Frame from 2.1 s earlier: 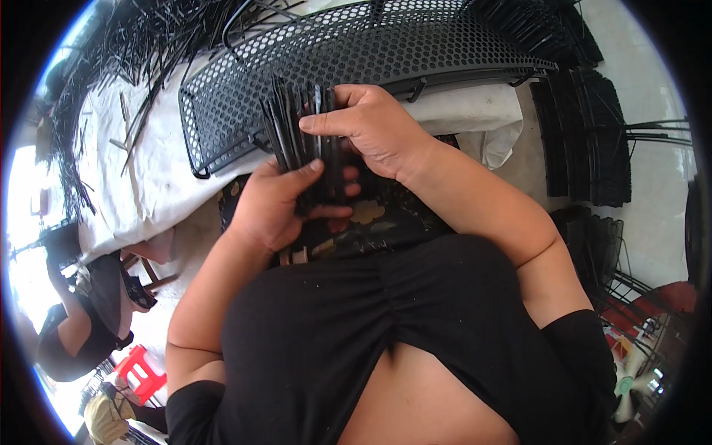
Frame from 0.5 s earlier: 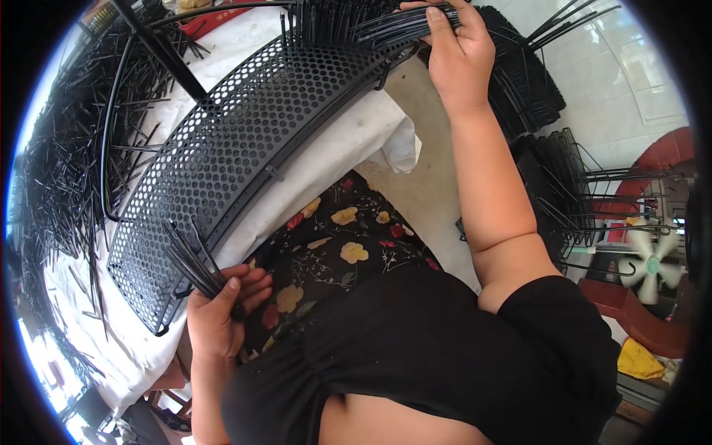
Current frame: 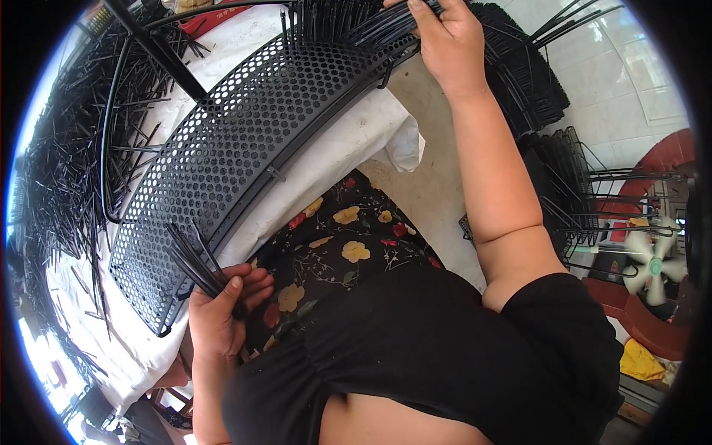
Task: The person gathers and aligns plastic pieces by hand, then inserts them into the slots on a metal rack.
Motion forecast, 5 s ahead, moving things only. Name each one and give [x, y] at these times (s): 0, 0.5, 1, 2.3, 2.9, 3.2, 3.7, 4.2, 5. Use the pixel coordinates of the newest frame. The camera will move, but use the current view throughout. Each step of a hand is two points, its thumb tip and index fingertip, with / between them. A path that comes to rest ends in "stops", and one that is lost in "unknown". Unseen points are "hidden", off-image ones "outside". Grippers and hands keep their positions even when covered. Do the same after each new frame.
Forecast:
bundle of black plastic strips: [206, 270] [204, 269] [204, 269] [205, 266] [225, 260] [230, 258] [234, 262] [246, 267] [236, 268]
left hand: [237, 276]/[246, 268] [237, 278]/[246, 268] [236, 276]/[246, 267] [230, 270]/[243, 264] [236, 257]/[249, 249] [234, 264]/[248, 247] [238, 265]/[251, 252] [252, 268]/[263, 254] [250, 273]/[265, 259]
right hand: outside outside outside [385, 0]/outside [248, 245]/[250, 241] [222, 243]/[223, 247] [219, 257]/[222, 254] [212, 257]/[187, 232] [225, 265]/[203, 239]

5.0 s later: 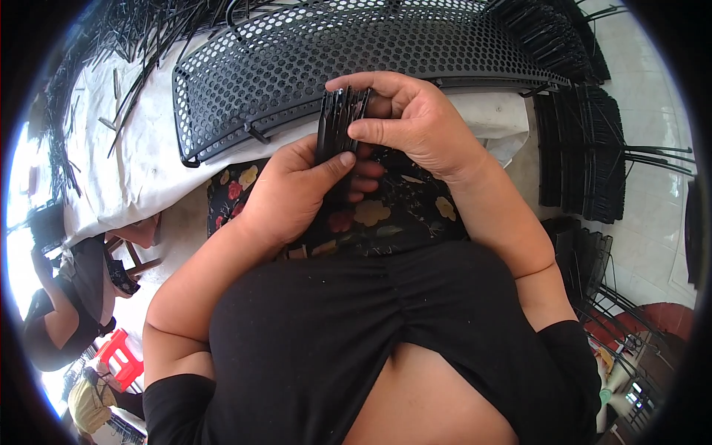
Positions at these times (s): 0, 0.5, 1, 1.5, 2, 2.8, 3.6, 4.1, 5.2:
bundle of black plastic strips: [339, 139] [333, 140] [328, 139] [336, 145] [343, 155] [408, 90] [545, 27] [529, 21] [507, 5]
left hand: [347, 154]/[365, 153] [341, 149]/[354, 144] [336, 147]/[348, 136] [346, 153]/[361, 151] [362, 166]/[378, 160] [351, 186]/[361, 168] [348, 185]/[355, 158] [346, 184]/[356, 159] [343, 181]/[340, 142]
right hand: [346, 124]/[332, 90] [349, 113]/[343, 93] [348, 114]/[361, 116] [341, 121]/[337, 111] [331, 131]/[318, 95] [451, 42]/[434, 35] [569, 25]/[566, 19] [548, 12]/[548, 7] outside

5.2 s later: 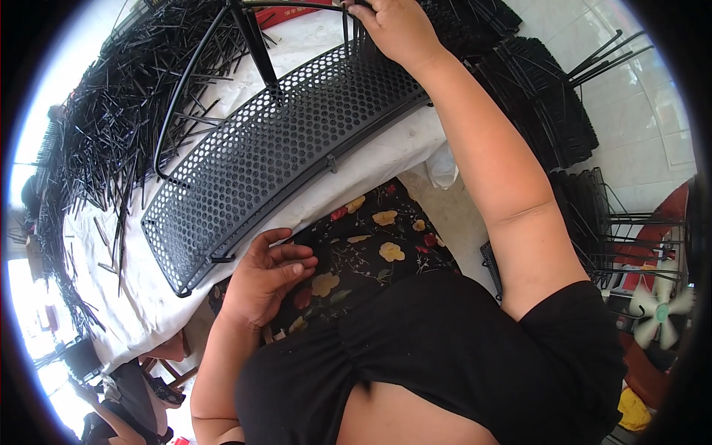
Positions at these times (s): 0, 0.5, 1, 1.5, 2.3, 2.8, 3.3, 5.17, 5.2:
left hand: [301, 268]/[290, 234] [298, 261]/[294, 234] [295, 253]/[297, 234] [295, 253]/[296, 234] [221, 245]/[205, 224] [176, 137]/[141, 100] [226, 150]/[242, 117] [159, 161]/[134, 157] [160, 162]/[136, 158]
right hand: [352, 5]/outside [374, 12]/[375, 4] [394, 14]/outside [366, 16]/[363, 0] [308, 97]/[310, 87] [309, 101]/[310, 69] [311, 104]/[316, 77] [326, 90]/[324, 45] [327, 90]/[325, 45]

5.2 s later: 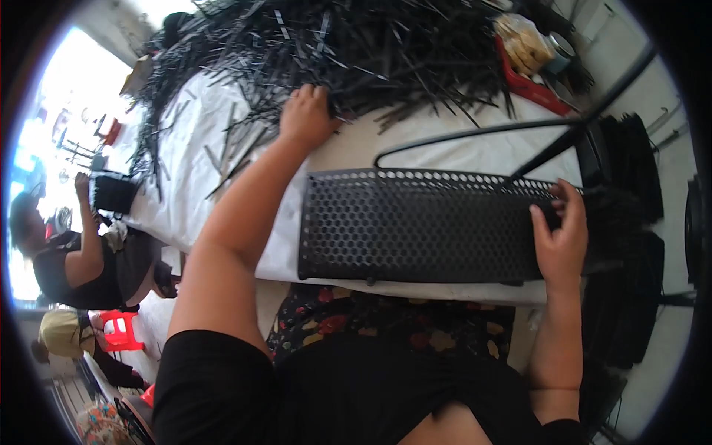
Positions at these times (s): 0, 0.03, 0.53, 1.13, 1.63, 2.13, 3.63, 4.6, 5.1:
handful of loose black plastic strips: [332, 102] [326, 104] [346, 109] [316, 64] [352, 37] hidden hidden hidden hidden
left hand: [339, 118]/[317, 92] [338, 120]/[318, 95] [342, 126]/[331, 108] [300, 78]/[295, 59] [353, 59]/[334, 48] [370, 79]/[334, 53] [397, 146]/[370, 77] [341, 105]/[355, 75] [337, 107]/[334, 74]
right hand: [537, 209]/[564, 177] [538, 210]/[564, 177] [540, 204]/[548, 191] [534, 208]/[543, 193] [537, 210]/[545, 198] [537, 208]/[556, 183] [535, 210]/[560, 179] [557, 208]/[613, 194] [562, 208]/[620, 203]

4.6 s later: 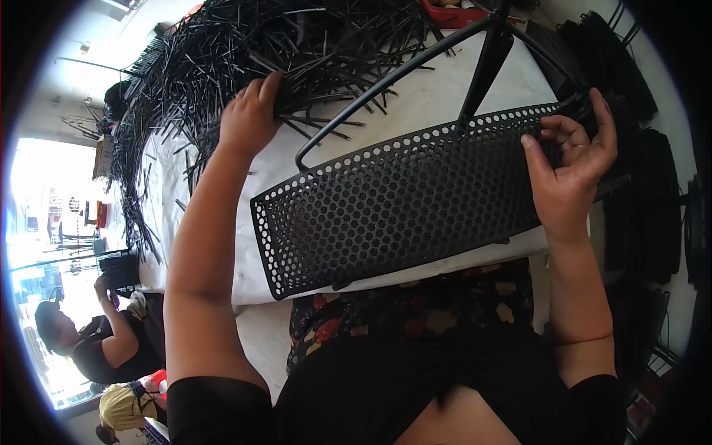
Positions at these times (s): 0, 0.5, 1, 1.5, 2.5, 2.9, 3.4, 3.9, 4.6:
thick bundle of black plastic strips: [287, 98] [284, 107] [274, 118] [289, 113] [217, 47] [188, 51] [199, 70] [399, 298] [416, 277]
left hand: [274, 114]/[274, 80] [271, 117]/[257, 87] [265, 138]/[259, 104] [268, 133]/[268, 112] [217, 78]/[210, 66] [200, 37]/[205, 36] [178, 29]/[187, 30] [417, 325]/[447, 301] [441, 332]/[442, 295]
right hand: [528, 136]/[590, 99] [535, 135]/[603, 107] [517, 133]/[541, 94] [537, 130]/[578, 97] [519, 136]/[525, 116] [534, 134]/[544, 109] [537, 127]/[539, 111] [417, 273]/[348, 189] [377, 279]/[440, 143]

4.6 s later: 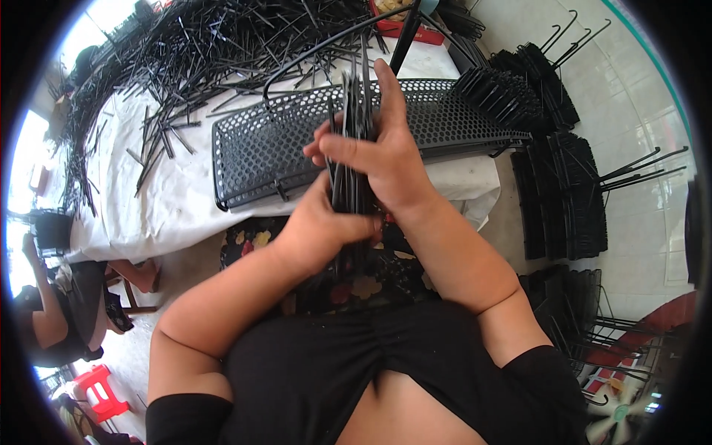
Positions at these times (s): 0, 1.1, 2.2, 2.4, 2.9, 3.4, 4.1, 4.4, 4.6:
thick bundle of black plastic strips: [353, 167] [342, 212] [242, 165] [256, 192] [342, 222] [334, 223] [352, 211] [356, 215] [343, 209]
single black plastic strip: hidden hidden [324, 240] [386, 171] hidden hidden hidden hidden hidden
left hand: [376, 229]/[373, 201] [351, 231]/[370, 210] [217, 126]/[230, 109] [256, 168]/[264, 151] [354, 241]/[356, 210] [356, 268]/[353, 232] [373, 258]/[360, 218] [377, 270]/[363, 236] [365, 255]/[354, 226]
right hand: [325, 147]/[375, 74] [330, 135]/[322, 109] [346, 262]/[350, 265] [377, 201]/[372, 217] [321, 196]/[318, 135] [313, 221]/[314, 182] [324, 187]/[322, 147] [338, 174]/[345, 161] [340, 179]/[346, 139]

